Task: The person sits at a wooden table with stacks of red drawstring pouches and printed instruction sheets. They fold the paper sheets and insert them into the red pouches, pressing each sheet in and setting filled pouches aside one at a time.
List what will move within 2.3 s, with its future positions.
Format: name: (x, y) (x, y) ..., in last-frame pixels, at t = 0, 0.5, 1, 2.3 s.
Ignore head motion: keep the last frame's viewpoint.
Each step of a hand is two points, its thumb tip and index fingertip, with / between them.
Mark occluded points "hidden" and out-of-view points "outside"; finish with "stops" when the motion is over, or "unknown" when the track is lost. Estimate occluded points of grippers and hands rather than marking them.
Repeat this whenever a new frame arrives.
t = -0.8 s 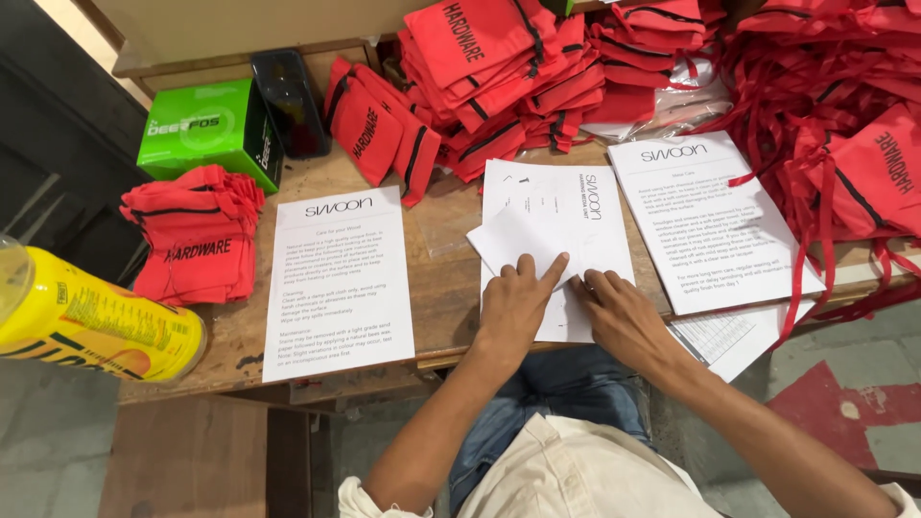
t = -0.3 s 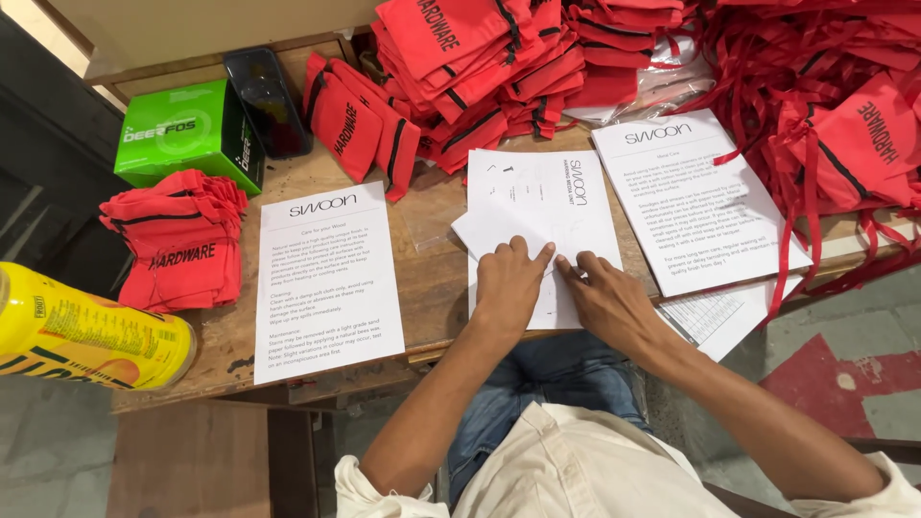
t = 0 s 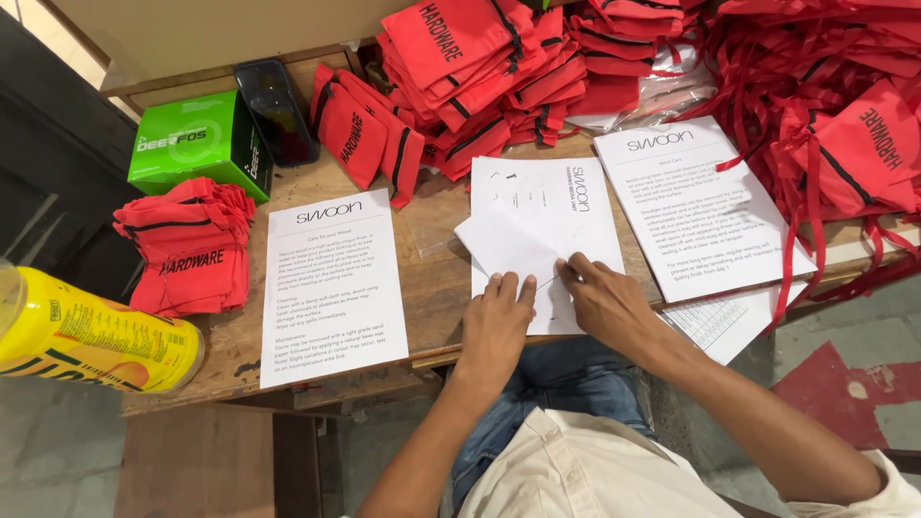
folded white paper sheet: (527, 263) (541, 283) (545, 269) (500, 285)
left hand: (526, 306)/(530, 273) (532, 313)/(531, 287) (531, 309)/(526, 282) (459, 314)/(459, 292)
right hand: (583, 290)/(563, 256) (533, 226)/(505, 198) (608, 287)/(586, 262) (408, 211)/(396, 202)

